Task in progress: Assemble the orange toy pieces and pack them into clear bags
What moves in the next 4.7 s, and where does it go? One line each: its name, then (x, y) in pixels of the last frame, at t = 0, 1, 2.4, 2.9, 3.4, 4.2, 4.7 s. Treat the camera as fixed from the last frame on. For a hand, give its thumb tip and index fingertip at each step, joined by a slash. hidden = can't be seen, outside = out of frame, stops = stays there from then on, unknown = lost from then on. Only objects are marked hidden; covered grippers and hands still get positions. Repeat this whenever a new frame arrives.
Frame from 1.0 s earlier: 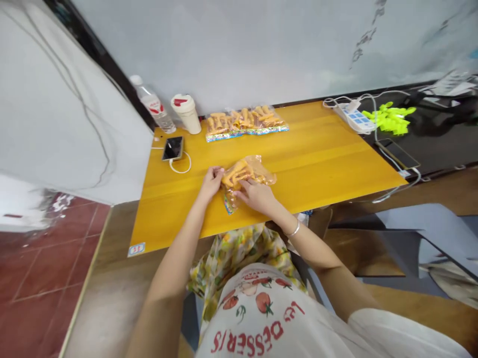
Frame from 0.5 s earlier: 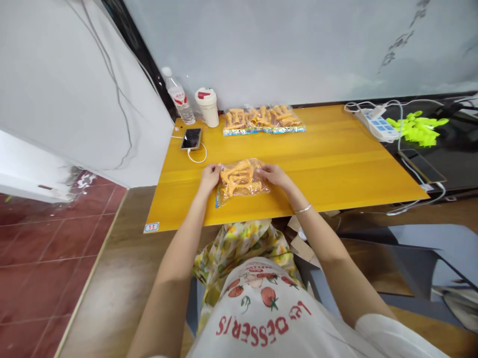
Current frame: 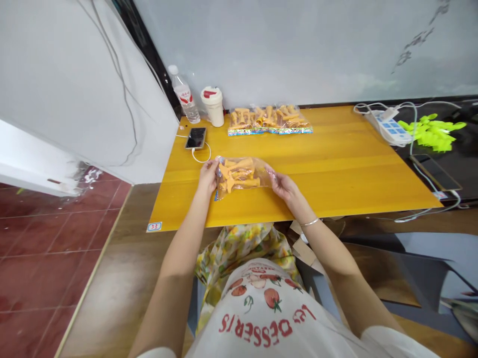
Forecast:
clear plastic zip bag: (243, 176) (245, 179) (198, 145) (220, 132) (238, 121) stops
orange T-handle corkscrew: hidden hidden (248, 162) (249, 162) (249, 162) (242, 151) (242, 150)
orange T-handle corkscrew: (232, 182) (232, 183) (247, 182) (248, 194) stops
orange corkscrew cap: hidden hidden (261, 169) (265, 168) (262, 170) (257, 152) (256, 153)
orange corkscrew cap: (253, 182) hidden (267, 186) (268, 193) stops
left hand: (219, 157)/(218, 162) (222, 169)/(222, 175) (167, 154)/(171, 157) unknown
right hand: (271, 173)/(267, 165) (249, 192)/(246, 167) (263, 192)/(259, 177) (274, 183)/(270, 164) (258, 168)/(257, 166) (250, 168)/(246, 163) (258, 158)/(254, 151)

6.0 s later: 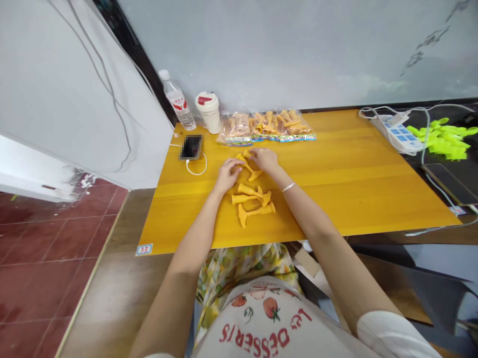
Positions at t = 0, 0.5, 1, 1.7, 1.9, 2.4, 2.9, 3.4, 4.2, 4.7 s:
orange T-handle corkscrew: (257, 193) (257, 193) (257, 193) (254, 193) (255, 182) (250, 179) (259, 181) stops
orange T-handle corkscrew: (245, 214) (245, 214) (245, 214) (245, 214) (245, 214) (245, 214) (245, 214) (245, 215) (278, 209) (264, 214)
orange corkscrew cap: (242, 161) (238, 168) (243, 171) (239, 167) stops
orange corkscrew cap: (243, 189) (243, 189) (243, 189) (243, 192) (243, 181) (239, 177) (242, 180) stops
orange corkscrew cap: (268, 209) (268, 209) (268, 209) (268, 209) (268, 209) (268, 209) (268, 209) (264, 210) (256, 213) (247, 212)
left hand: (241, 169)/(245, 164) (240, 171)/(241, 165) (244, 172)/(248, 166) (232, 164)/(232, 160) (226, 163)/(228, 159) (224, 161)/(224, 158) (224, 162)/(224, 159) (224, 162)/(223, 159) (227, 165)/(226, 160) (251, 216)/(257, 208)
right hand: (250, 157)/(250, 152) (258, 157)/(256, 152) (254, 154)/(253, 151) (249, 196)/(244, 187) (249, 186)/(243, 177) (246, 184)/(241, 177) (255, 193)/(251, 185) (255, 217)/(250, 214) (269, 213)/(271, 209) (262, 235)/(252, 232)

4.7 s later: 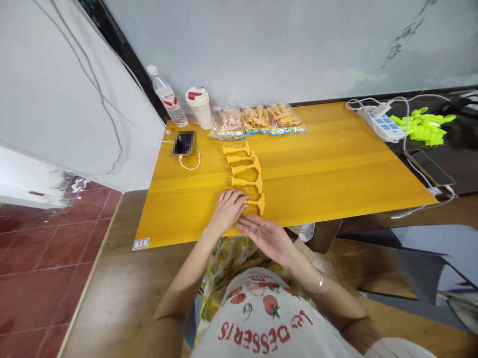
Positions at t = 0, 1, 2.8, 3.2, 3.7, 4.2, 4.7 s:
orange T-handle corkscrew: (243, 148) (243, 148) (242, 145) (246, 148) (259, 144) stops
orange corkscrew cap: (229, 150) (229, 150) (225, 149) (228, 150) (218, 150) stops
left hand: (246, 206)/(251, 198) (229, 162)/(230, 159) (215, 139)/(220, 152) (220, 139)/(224, 149) (219, 151)/(216, 149) (217, 156)/(219, 150) (226, 169)/(233, 161)
right hand: (255, 220)/(246, 218) (252, 162)/(249, 155) (250, 150)/(245, 151) (249, 149)/(248, 143) (266, 150)/(259, 148) (269, 155)/(257, 154) (252, 165)/(247, 166)

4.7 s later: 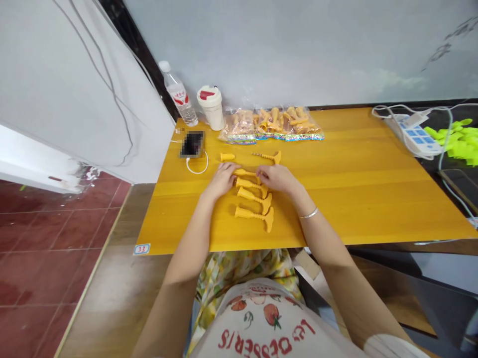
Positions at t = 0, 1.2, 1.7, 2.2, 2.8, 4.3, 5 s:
orange T-handle corkscrew: (257, 175) (257, 162) (271, 166) (273, 168) (269, 168) hidden (273, 169)
orange T-handle corkscrew: (260, 187) (260, 187) (260, 187) (260, 187) (261, 189) (262, 167) (266, 177)
orange corkscrew cap: (239, 172) (226, 166) stops
orange corkscrew cap: (242, 183) (242, 183) (242, 183) (242, 183) (243, 183) (240, 167) (224, 177)
left hand: (234, 177)/(242, 168) (220, 155)/(224, 167) (226, 168)/(225, 166) (226, 168)/(227, 164) (247, 187)/(248, 181) (240, 168)/(234, 163) (225, 180)/(219, 175)
right hand: (261, 175)/(257, 175) (264, 164)/(259, 170) (270, 164)/(275, 162) (275, 168)/(280, 159) (268, 168)/(268, 168) (268, 170)/(261, 175) (275, 181)/(267, 183)

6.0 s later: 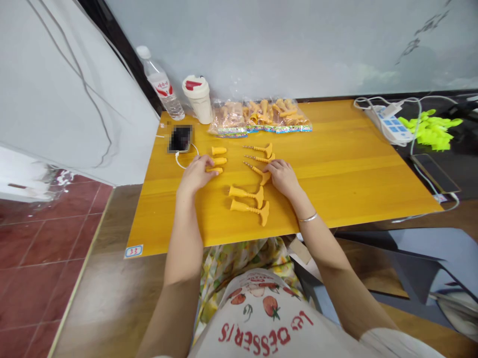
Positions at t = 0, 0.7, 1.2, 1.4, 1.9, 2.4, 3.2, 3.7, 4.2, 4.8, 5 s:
orange T-handle corkscrew: (256, 196) (256, 197) (260, 172) (260, 171) (254, 178) (256, 192) (260, 189) (264, 186) (267, 185) (272, 188) (272, 188)
orange corkscrew cap: (235, 192) (237, 190) (238, 171) (237, 170) (230, 175) (228, 190) (220, 175) (224, 180) (221, 181) stops
left hand: (218, 173)/(212, 167) (239, 196)/(239, 187) (241, 175)/(242, 169) (239, 170)/(239, 168) (229, 166)/(229, 170) (231, 179)/(228, 184) (219, 169)/(215, 171) (225, 183)/(225, 178) (216, 185)/(220, 179) (236, 212)/(241, 203) (238, 214)/(242, 207)
right hand: (272, 172)/(264, 172) (262, 171)/(260, 171) (262, 168)/(257, 162) (260, 173)/(258, 163) (254, 186)/(251, 186) (254, 202)/(253, 205) (268, 191)/(258, 193) (272, 187)/(265, 191) (277, 186)/(270, 190) (267, 213)/(267, 199) (265, 214)/(265, 196)

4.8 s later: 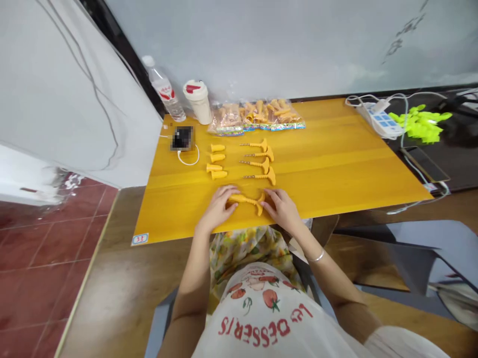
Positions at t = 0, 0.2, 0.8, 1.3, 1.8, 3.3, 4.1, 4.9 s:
orange T-handle corkscrew: (257, 203) (256, 198) (262, 195) (260, 195) (260, 195) (262, 194) (264, 179) (253, 191)
orange corkscrew cap: (238, 198) (234, 201) (215, 189) (215, 186) (217, 190) (217, 190) (223, 192) (228, 195)
left hand: (233, 202)/(237, 194) (234, 203)/(238, 197) (215, 190)/(211, 189) (211, 194)/(216, 187) (220, 189)/(209, 172) (215, 196)/(204, 181) (223, 197)/(222, 189) (227, 199)/(226, 191)
right hand: (261, 203)/(261, 190) (259, 203)/(259, 187) (270, 200)/(261, 202) (260, 209)/(257, 202) (265, 190)/(270, 172) (266, 198)/(270, 187) (269, 182)/(269, 175) (253, 204)/(252, 187)

